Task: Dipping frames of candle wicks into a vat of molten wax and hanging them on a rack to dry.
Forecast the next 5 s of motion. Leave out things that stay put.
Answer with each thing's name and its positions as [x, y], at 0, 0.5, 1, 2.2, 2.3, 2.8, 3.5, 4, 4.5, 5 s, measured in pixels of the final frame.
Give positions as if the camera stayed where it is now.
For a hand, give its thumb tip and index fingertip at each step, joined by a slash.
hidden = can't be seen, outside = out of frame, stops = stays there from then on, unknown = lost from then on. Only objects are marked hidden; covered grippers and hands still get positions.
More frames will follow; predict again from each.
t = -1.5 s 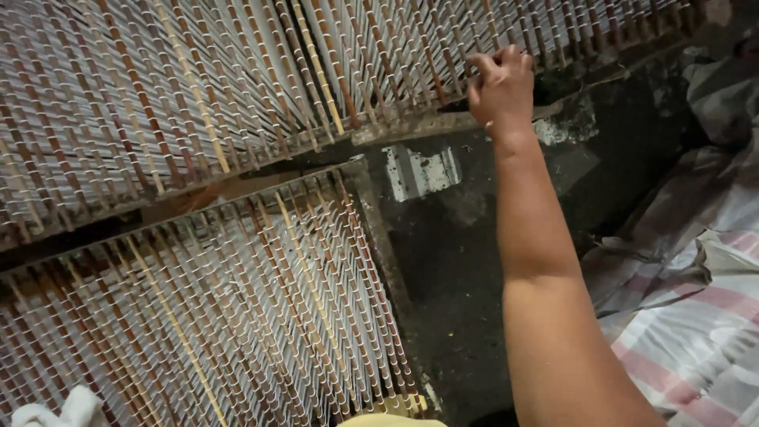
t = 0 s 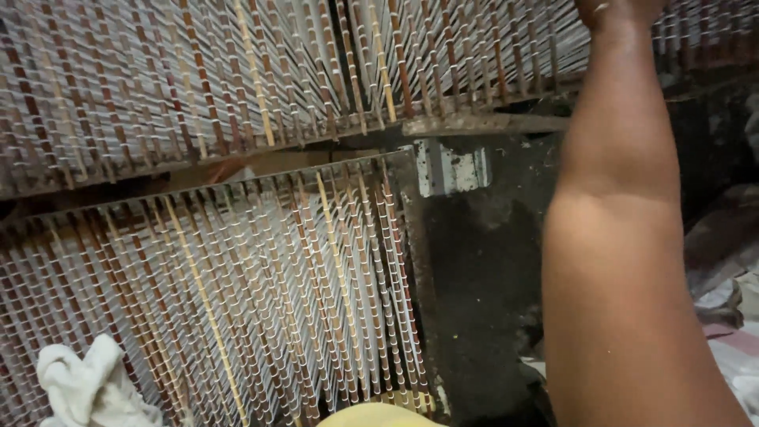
wax-coated wooden stick: hidden hidden [244, 413] outside outside outside outside outside outside outside

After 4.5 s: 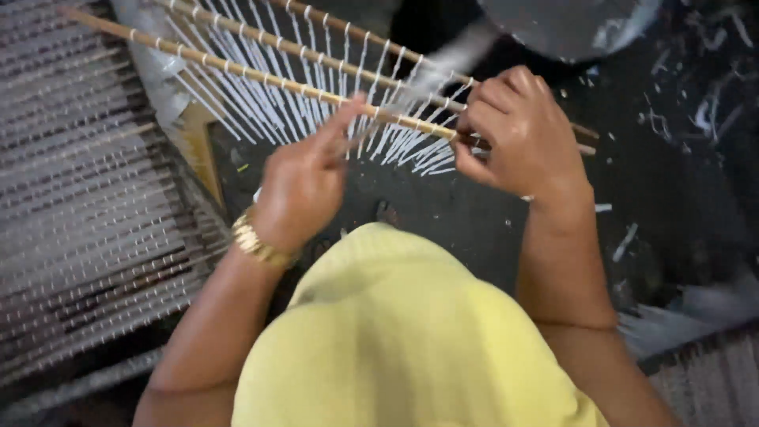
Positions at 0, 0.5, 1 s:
bunch of wooden rods with hanging wicks: [326, 77] [334, 126] [381, 190]
wax-coated wooden stick: [436, 71] [89, 43] [120, 55]
left hand: [329, 160]/[358, 101] [113, 75]/[159, 66] [231, 98]/[244, 80]
right hand: [465, 133]/[472, 124] [476, 214]/[485, 208] [498, 270]/[505, 268]

